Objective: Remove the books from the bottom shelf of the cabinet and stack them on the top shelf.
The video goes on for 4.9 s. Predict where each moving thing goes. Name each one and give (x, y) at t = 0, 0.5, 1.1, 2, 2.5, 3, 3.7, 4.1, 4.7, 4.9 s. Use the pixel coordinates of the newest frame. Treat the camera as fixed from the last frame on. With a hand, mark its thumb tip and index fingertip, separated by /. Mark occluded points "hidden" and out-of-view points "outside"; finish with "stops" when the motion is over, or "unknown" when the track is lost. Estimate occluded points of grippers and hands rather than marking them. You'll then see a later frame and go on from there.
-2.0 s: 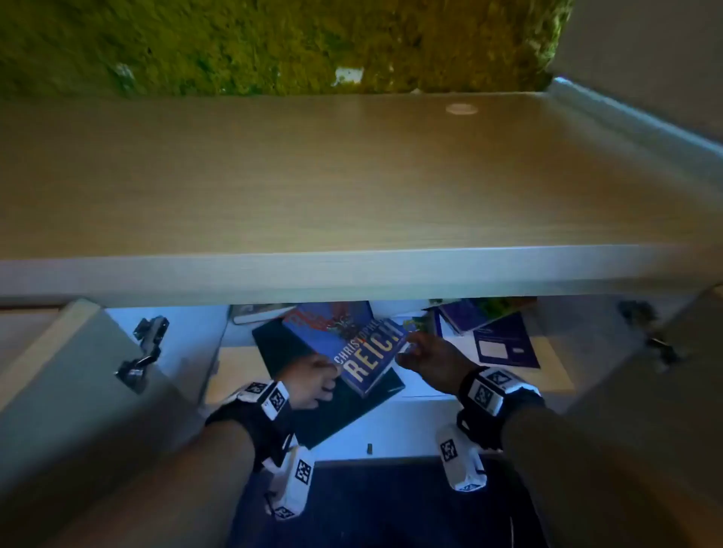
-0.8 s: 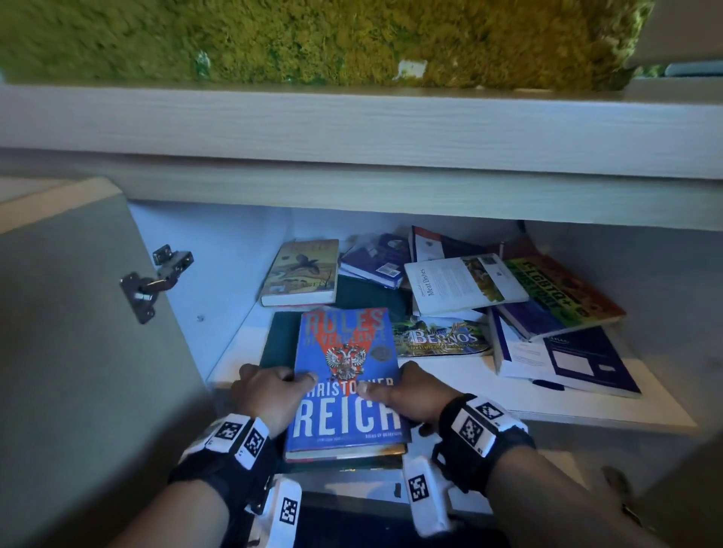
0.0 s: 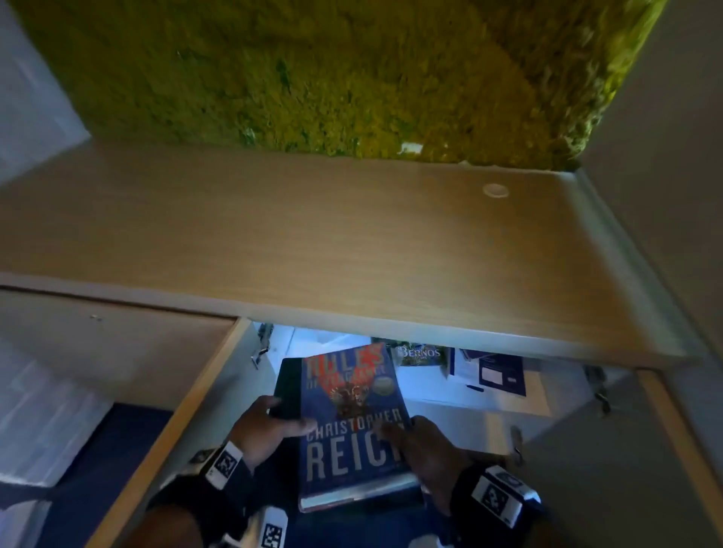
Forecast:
blue Christopher Reich book with green folder: (351, 423) (349, 316) (424, 270) (574, 272) (592, 279) stops
rainbow LGBTQ+ History book with purple textbook: (480, 351) (480, 351) (480, 351) (480, 351) (480, 351) (490, 343) (488, 342) (491, 348) (485, 361) (478, 369)
left hand: (322, 426)/(299, 414) (300, 304)/(274, 302) (399, 272)/(390, 252) (516, 327)/(524, 296) (441, 434)/(445, 438) (457, 353)/(449, 349) (462, 337)/(447, 320) (463, 342)/(460, 336) (457, 353)/(444, 351) (461, 361)/(437, 359)
right hand: (371, 426)/(379, 450) (374, 306)/(401, 319) (462, 269)/(461, 281) (546, 295)/(552, 291) (498, 417)/(493, 422) (501, 366)/(507, 365) (484, 366)/(496, 346) (499, 361)/(508, 363) (492, 365)/(496, 363) (492, 372)/(488, 371)

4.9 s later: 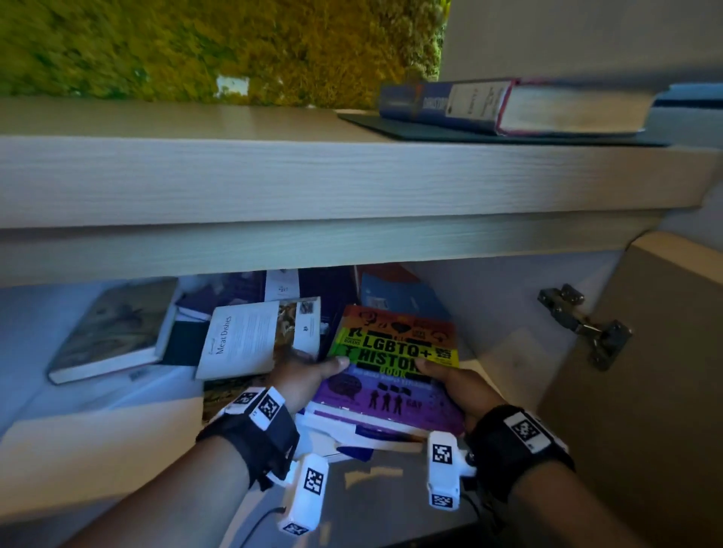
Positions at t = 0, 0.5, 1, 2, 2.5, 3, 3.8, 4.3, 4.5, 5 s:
rainbow LGBTQ+ History book with purple textbook: (390, 368) (383, 385) hidden (294, 106) (294, 61) (314, 85) stops
white Meat Dishes booklet with purple textbook: (259, 337) (259, 337) (259, 337) (259, 337) (259, 337) (259, 337) (269, 336) (320, 324) (317, 331) (297, 365)
left hand: (356, 355)/(316, 367) (329, 384)/(319, 367) unknown
right hand: (412, 368)/(407, 371) (434, 381)/(424, 398) unknown

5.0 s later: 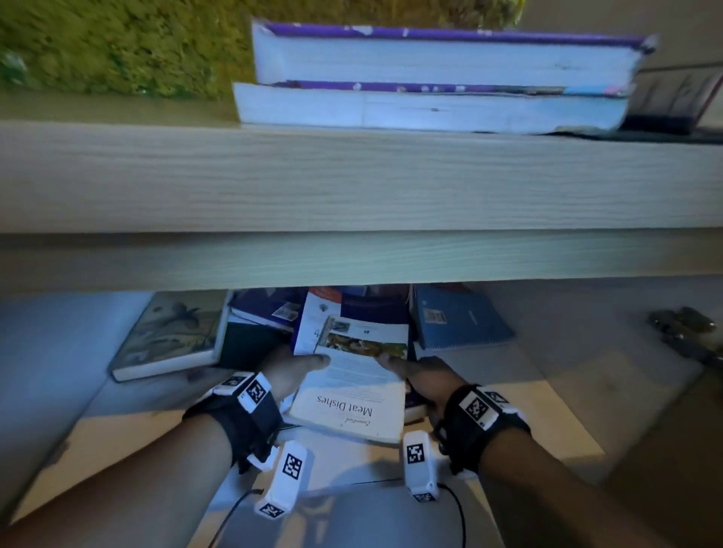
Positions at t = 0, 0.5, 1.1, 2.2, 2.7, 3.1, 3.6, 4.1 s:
white Meat Dishes booklet with purple textbook: (354, 375) (346, 449) hidden (101, 53) (82, 76) stops
Bernos magazine: (341, 395) (341, 395) (341, 395) (341, 395) (341, 395) (341, 395) (327, 398) (341, 454)
left hand: (328, 360)/(326, 361) (297, 402)/(264, 415) unknown
right hand: (376, 355)/(389, 374) (391, 425)/(398, 476) unknown

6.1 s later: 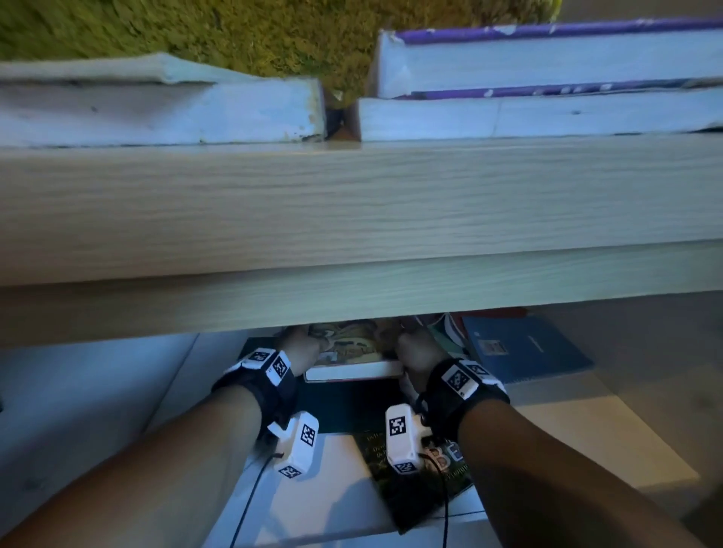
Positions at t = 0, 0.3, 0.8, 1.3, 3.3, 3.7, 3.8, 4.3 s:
yellow Strange Angels book stack: (354, 346) (358, 353) (391, 384) (406, 412) (435, 476) outside hidden hidden
dark green folder: (339, 402) (339, 402) (339, 402) (339, 402) (247, 399) (42, 547) hidden hidden
Bernos magazine: (413, 480) (413, 480) (413, 480) (413, 480) outside outside hidden hidden
left hand: (336, 340)/(327, 342) (339, 350)/(338, 344) (361, 400)/(329, 376) (329, 367)/(318, 385) (335, 457)/(342, 464) unknown
right hand: (370, 330)/(384, 321) (376, 346)/(385, 334) (410, 373)/(435, 394) (416, 398)/(444, 380) (457, 456)/(455, 487) unknown

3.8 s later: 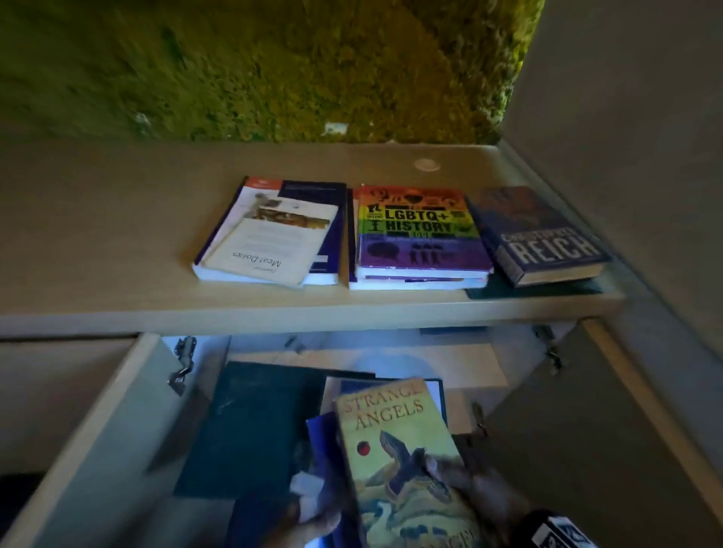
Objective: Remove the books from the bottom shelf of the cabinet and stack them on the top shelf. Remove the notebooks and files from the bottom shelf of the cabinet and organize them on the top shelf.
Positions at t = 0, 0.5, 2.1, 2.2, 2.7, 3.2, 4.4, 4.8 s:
yellow Strange Angels book stack: (407, 469) (376, 464) (142, 228) (145, 231) (143, 233) (153, 220) stops
dark green folder: (255, 429) (45, 439) outside outside outside stops
Bernos magazine: (354, 498) outside hidden hidden (193, 290) (192, 248) stops
left hand: outside outside/(256, 532) outside outside (56, 235)/(58, 219) (100, 245)/(105, 237) (329, 344)/(325, 315) (304, 339)/(305, 338)
right hand: (440, 532)/(422, 516) (420, 471)/(395, 441) (162, 217)/(159, 215) (161, 217)/(168, 222) (119, 217)/(149, 194) (210, 264)/(199, 262) (343, 356)/(339, 348) (351, 313)/(355, 310)

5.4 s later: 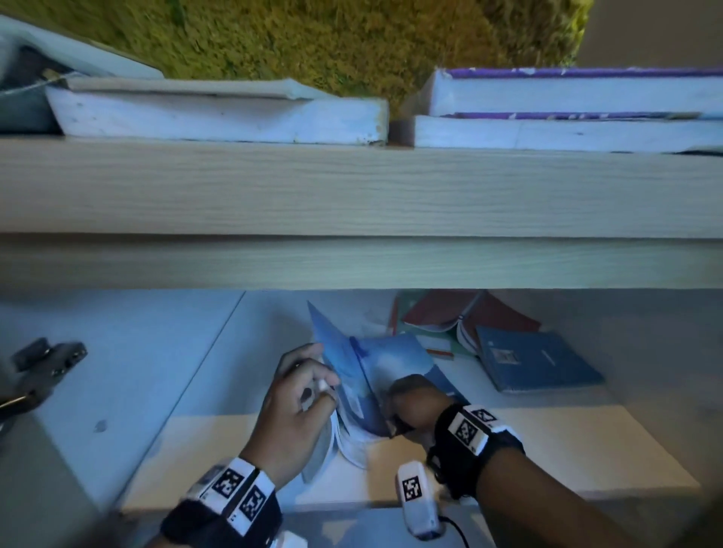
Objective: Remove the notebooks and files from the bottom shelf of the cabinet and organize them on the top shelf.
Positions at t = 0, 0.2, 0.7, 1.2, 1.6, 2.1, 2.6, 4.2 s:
blue paperback with barcode: (373, 373) (388, 377) (384, 403) (385, 344) (351, 404) (344, 447) (200, 518) (237, 135)
left hand: (334, 396)/(340, 389) (333, 401)/(343, 387) (288, 372)/(297, 352) (281, 341)/(283, 334) (313, 382)/(326, 387) (306, 475)/(316, 453) unknown
right hand: (390, 404)/(392, 398) (367, 397)/(377, 402) (364, 491)/(374, 419) (489, 320)/(491, 318) (380, 420)/(370, 407) (383, 463)/(416, 439) unknown

